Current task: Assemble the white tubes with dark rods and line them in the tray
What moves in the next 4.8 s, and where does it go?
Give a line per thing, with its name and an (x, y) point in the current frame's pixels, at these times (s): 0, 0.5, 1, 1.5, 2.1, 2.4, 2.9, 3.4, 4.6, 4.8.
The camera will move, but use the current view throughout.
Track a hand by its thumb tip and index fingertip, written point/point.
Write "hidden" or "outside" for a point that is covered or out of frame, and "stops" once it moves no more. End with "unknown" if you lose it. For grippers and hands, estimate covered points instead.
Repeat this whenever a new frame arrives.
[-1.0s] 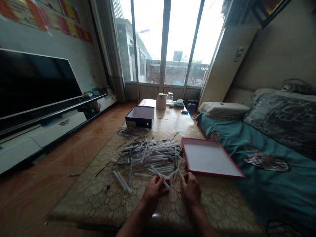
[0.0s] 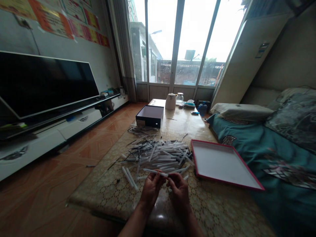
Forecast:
left hand: (160, 173)/(160, 172) (160, 173)/(159, 172) (159, 173)/(159, 172) (161, 174)/(160, 173) (160, 174)/(160, 173) (160, 174)/(160, 173) (161, 174)/(161, 174) (160, 174)/(160, 173) (162, 175)/(163, 174) (165, 176)/(166, 174)
right hand: (169, 178)/(168, 176) (171, 178)/(169, 175) (170, 178)/(169, 175) (170, 178)/(168, 177) (171, 177)/(168, 180) (170, 177)/(168, 180) (171, 177)/(168, 183) (172, 177)/(168, 182) (171, 177)/(168, 173) (167, 180)/(165, 172)

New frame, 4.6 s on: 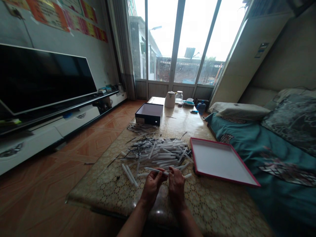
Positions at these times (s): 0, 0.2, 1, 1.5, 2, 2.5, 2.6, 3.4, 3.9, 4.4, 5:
white pen tube: (157, 171) (158, 170) (169, 162) (164, 167) (160, 167) (161, 171) (161, 171) (167, 165) (200, 151) (196, 159) (197, 161)
left hand: (162, 172)/(163, 171) (165, 173)/(166, 171) (152, 142)/(151, 143) (153, 161)/(152, 158) (154, 160)/(153, 157) (155, 163)/(153, 162) (156, 163)/(155, 162) (158, 159)/(158, 155) (159, 175)/(159, 172) (158, 175)/(159, 174) (168, 187)/(170, 181)
right hand: (171, 174)/(168, 170) (167, 177)/(165, 169) (176, 173)/(174, 169) (169, 178)/(167, 172) (167, 178)/(164, 176) (165, 179)/(163, 183) (165, 179)/(164, 184) (170, 174)/(166, 180) (203, 156)/(201, 156) (199, 159)/(197, 158) (177, 182)/(171, 181)

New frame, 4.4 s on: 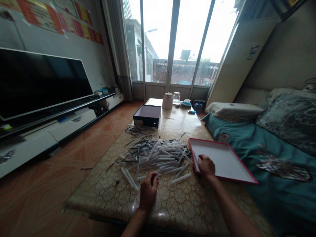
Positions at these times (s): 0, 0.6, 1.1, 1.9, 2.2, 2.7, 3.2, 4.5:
left hand: (159, 178)/(159, 176) (169, 189)/(171, 183) (157, 174)/(155, 174) (153, 177)/(152, 175) (154, 177)/(153, 174) (157, 178)/(156, 176) stops
right hand: (199, 160)/(197, 159) (178, 184)/(171, 184) (174, 177)/(172, 178) (185, 181)/(187, 176) (184, 180)/(185, 175) (172, 185)/(168, 175) (192, 177)/(188, 171) (169, 184)/(170, 183)

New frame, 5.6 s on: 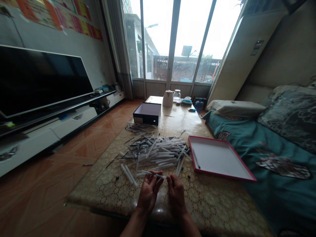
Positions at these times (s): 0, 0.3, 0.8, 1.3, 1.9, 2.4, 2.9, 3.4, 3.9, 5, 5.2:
white pen tube: (155, 174) (155, 175) (154, 174) (155, 174) (155, 175) (154, 173) (155, 174) (154, 174) (155, 175) (169, 153) (167, 153)
left hand: (156, 176)/(154, 173) (155, 176)/(153, 173) (155, 176)/(154, 173) (155, 176)/(153, 173) (156, 176)/(154, 173) (156, 176)/(153, 173) (156, 175)/(153, 173) (155, 176)/(153, 174) (156, 176)/(154, 174) (150, 147)/(153, 146) (149, 143)/(153, 143)
right hand: (168, 177)/(166, 183) (169, 177)/(166, 180) (169, 177)/(166, 182) (170, 177)/(166, 181) (169, 176)/(165, 182) (170, 175)/(166, 181) (169, 175)/(165, 181) (168, 176)/(165, 183) (169, 174)/(165, 184) (173, 161)/(170, 155) (172, 162)/(170, 158)

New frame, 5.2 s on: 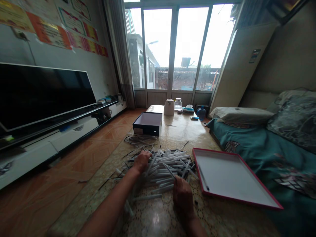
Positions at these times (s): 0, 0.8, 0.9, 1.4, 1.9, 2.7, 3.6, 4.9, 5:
white pen tube: (170, 171) (172, 172) (172, 172) (167, 179) (164, 182) (161, 181) (175, 177) (194, 161) (195, 165)
left hand: (149, 159)/(153, 159) (151, 156)/(155, 152) (152, 153)/(154, 150) (156, 173)/(155, 172) (153, 173)/(152, 172) (157, 172)/(157, 170) (158, 181)/(157, 175) (162, 193)/(164, 193) (166, 195)/(166, 195)
right hand: (176, 183)/(173, 178) (177, 183)/(173, 181) (176, 183)/(173, 181) (172, 188)/(168, 184) (169, 189)/(168, 188) (167, 188)/(166, 192) (181, 181)/(178, 189) (196, 172)/(193, 173) (190, 173)/(188, 173)

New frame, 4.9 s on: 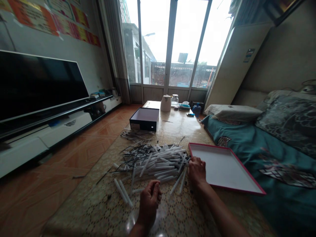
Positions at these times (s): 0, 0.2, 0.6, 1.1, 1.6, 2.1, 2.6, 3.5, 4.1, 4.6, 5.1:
white pen tube: (191, 155) (192, 158) (197, 170) stops
thin dark rod: hidden hidden hidden (182, 165) (175, 177) (175, 177) (170, 177) hidden hidden hidden hidden
left hand: (160, 184)/(161, 185) (164, 186)/(164, 187) (160, 177)/(161, 179) (155, 180)/(153, 178) (147, 181)/(149, 176) (147, 181)/(150, 176) (150, 180)/(151, 176) (153, 179)/(155, 177) (158, 179)/(158, 178) stops
right hand: (191, 165)/(189, 165) (186, 165)/(184, 166) (168, 180)/(165, 177) (183, 162)/(182, 164) (184, 177)/(183, 179) (185, 175)/(184, 178) (180, 175)/(179, 177) (191, 189)/(189, 191) (173, 184)/(173, 180) stops

